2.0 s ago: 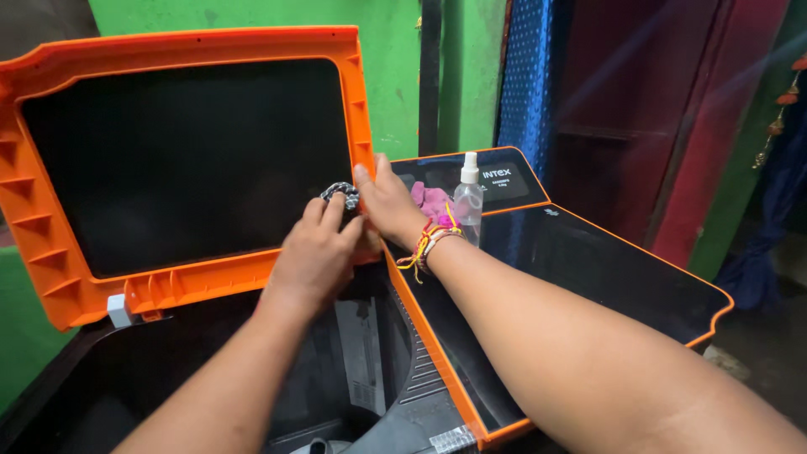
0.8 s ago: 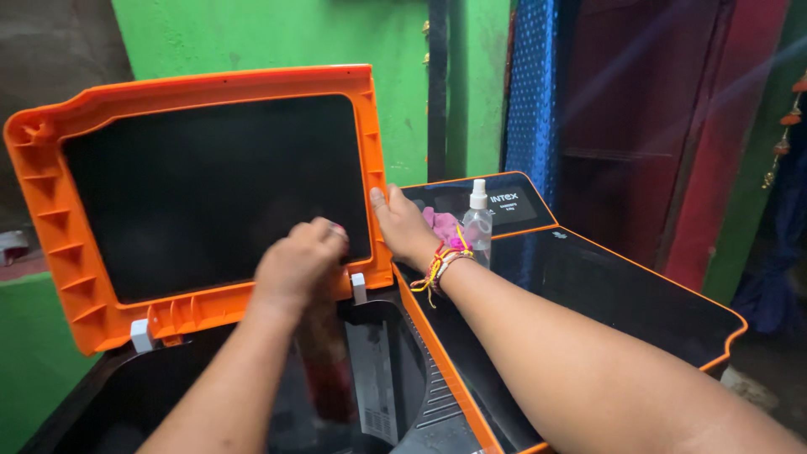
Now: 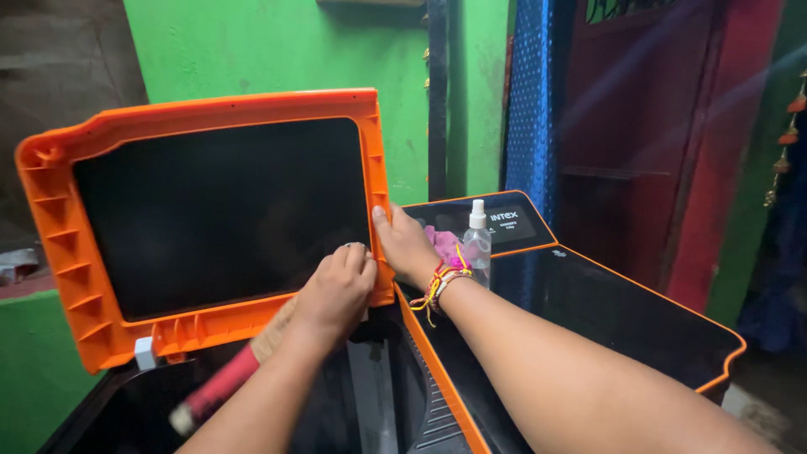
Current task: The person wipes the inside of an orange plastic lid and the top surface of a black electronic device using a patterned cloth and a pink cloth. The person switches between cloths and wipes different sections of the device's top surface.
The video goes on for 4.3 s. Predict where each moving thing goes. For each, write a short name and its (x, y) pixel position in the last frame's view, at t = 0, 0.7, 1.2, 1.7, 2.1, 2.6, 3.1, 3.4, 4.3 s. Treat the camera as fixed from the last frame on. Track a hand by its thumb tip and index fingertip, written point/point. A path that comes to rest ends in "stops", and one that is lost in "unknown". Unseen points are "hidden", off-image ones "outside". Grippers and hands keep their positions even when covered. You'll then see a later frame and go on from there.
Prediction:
red and beige patterned cloth: (258, 351) (232, 230) (292, 293) (250, 296) (308, 286) (275, 258) (232, 268) (187, 230) (137, 251)
left hand: (364, 273)/(367, 258) (223, 237)/(206, 205) (258, 227)/(274, 205) (321, 208)/(317, 187) (280, 220)/(291, 191) (339, 191)/(334, 155) (172, 204)/(172, 170) (296, 189)/(298, 147) (206, 192)/(180, 155)
right hand: (378, 209)/(378, 210) (374, 208)/(372, 204) (374, 208)/(371, 202) (370, 208)/(383, 178) (380, 213)/(394, 161) stops

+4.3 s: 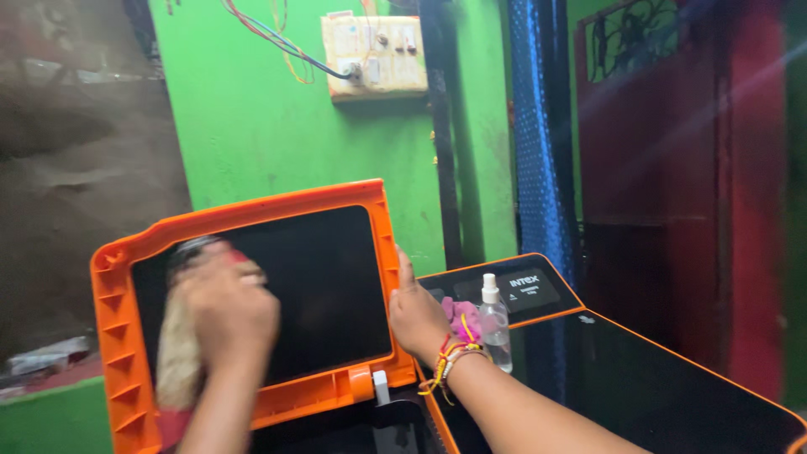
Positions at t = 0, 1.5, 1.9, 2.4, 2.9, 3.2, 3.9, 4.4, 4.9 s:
red and beige patterned cloth: (179, 340) outside outside (255, 453) (281, 356) (243, 445) outside outside outside
left hand: (240, 282)/(220, 251) (195, 376)/(154, 385) (320, 352)/(317, 350) (183, 376)/(160, 377) (276, 329)/(286, 310) (180, 352)/(172, 341) (218, 374)/(188, 376) (217, 371)/(207, 370) (408, 392)/(426, 385)
right hand: (397, 294)/(405, 242) (394, 296)/(402, 246) (395, 293)/(403, 244) (393, 294)/(400, 244) (393, 295)/(402, 248) (394, 297)/(402, 250) (390, 339)/(405, 287) outside/(383, 407) (437, 401)/(432, 364)

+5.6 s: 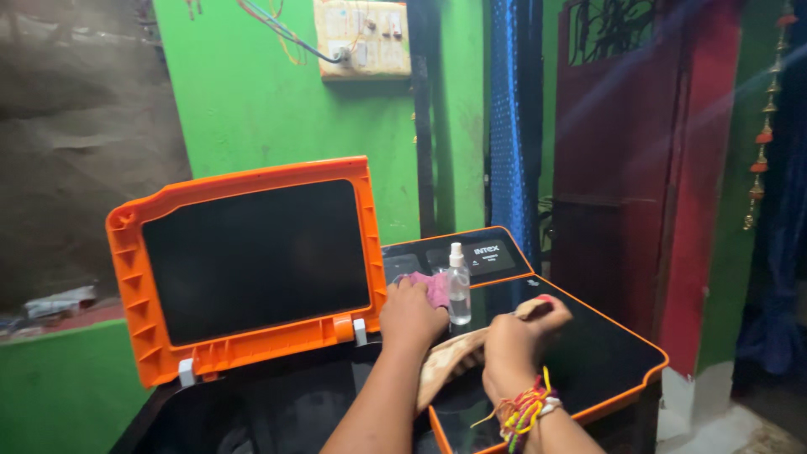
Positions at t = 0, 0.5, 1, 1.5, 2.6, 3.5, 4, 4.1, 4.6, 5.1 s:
red and beige patterned cloth: (464, 351) (542, 326) (510, 339) stops
pink cloth: (431, 289) (427, 300) (375, 384) outside outside outside outside outside (192, 399) (201, 393)
left hand: (437, 309)/(423, 293) (423, 315)/(409, 296) (356, 361)/(383, 359) outside outside outside outside outside (163, 424)/(174, 404) (179, 413)/(166, 393)
right hand: (507, 321)/(536, 297) (586, 282)/(605, 245) (490, 334)/(488, 312) (412, 367)/(400, 349) (403, 375)/(399, 368) (323, 440)/(321, 419) outside outside outside outside

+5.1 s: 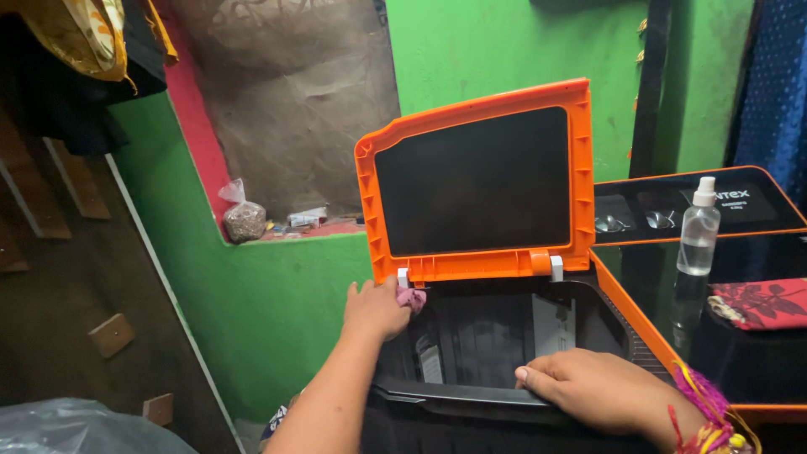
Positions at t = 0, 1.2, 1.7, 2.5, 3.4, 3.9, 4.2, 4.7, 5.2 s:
pink cloth: (411, 299) (413, 291) (410, 294) (404, 294) (396, 358) (412, 360) (412, 336) (426, 320) (501, 345)
left hand: (406, 307)/(395, 291) (400, 301)/(395, 285) (393, 293)/(383, 291) (388, 309)/(389, 301) (383, 361)/(387, 359) (414, 354)/(400, 359) (401, 335)/(400, 322) (419, 308)/(410, 310) (491, 321)/(500, 325)
right hand: (519, 375)/(534, 391) (518, 372)/(538, 391) (520, 376)/(533, 382) (524, 375)/(531, 382) (530, 376)/(537, 378) (529, 373)/(540, 383) (531, 370)/(545, 383) (538, 374)/(542, 373) (523, 377)/(511, 331)

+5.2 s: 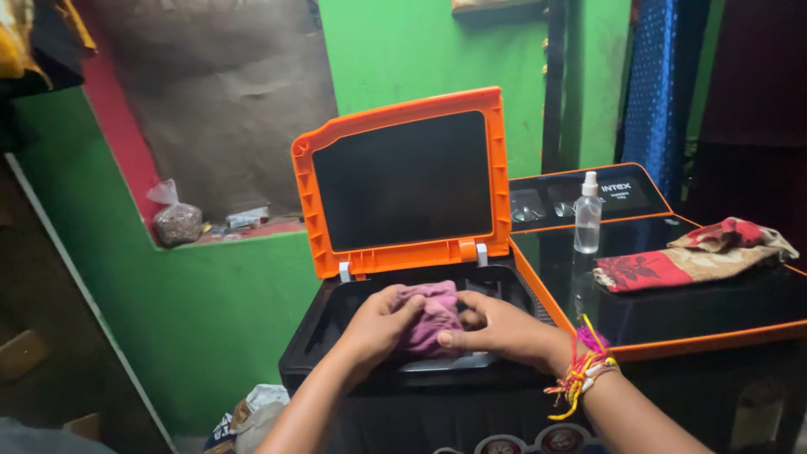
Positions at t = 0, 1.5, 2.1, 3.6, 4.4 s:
pink cloth: (427, 315) (496, 293) (488, 213) (476, 270) (469, 292)
left hand: (419, 296)/(428, 300) (382, 327)/(366, 336) (382, 323)/(366, 335) (376, 317)/(364, 326) (371, 309)/(362, 323)
right hand: (443, 338)/(435, 303) (501, 283)/(504, 286) (515, 207)/(508, 195) (491, 269)/(480, 262) (489, 294)/(481, 298)

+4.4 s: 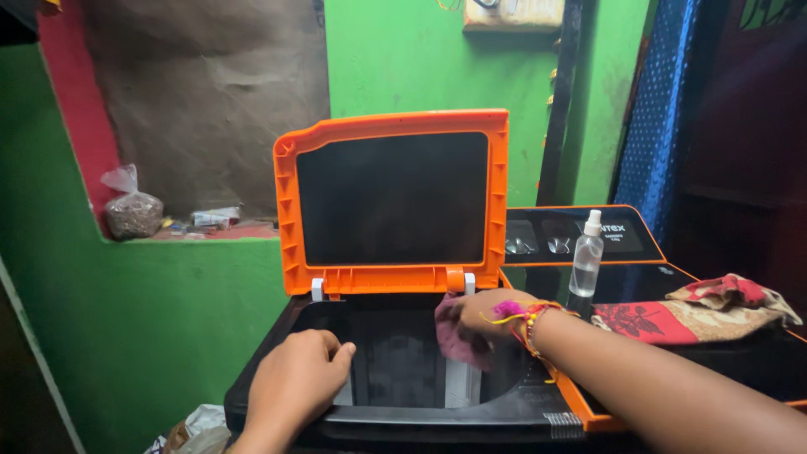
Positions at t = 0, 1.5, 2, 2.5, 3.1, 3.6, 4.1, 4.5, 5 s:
pink cloth: (456, 330) (491, 369) (487, 361) (480, 381) (429, 393) (472, 385) (361, 365) (359, 344) (373, 370)
left hand: (350, 347)/(337, 362) (349, 351)/(325, 364) (353, 347)/(335, 358) (344, 324)/(333, 354) (340, 328)/(331, 349) (336, 322)/(328, 346) (343, 311)/(339, 331) (369, 360)/(364, 349) (351, 393)/(362, 371)
right hand: (478, 336)/(469, 339) (487, 333)/(492, 328) (485, 333)/(500, 325) (508, 378)/(506, 371) (461, 401)/(454, 393) (507, 384)/(492, 376) (369, 354)/(356, 360) (378, 330)/(376, 328) (414, 353)/(418, 357)

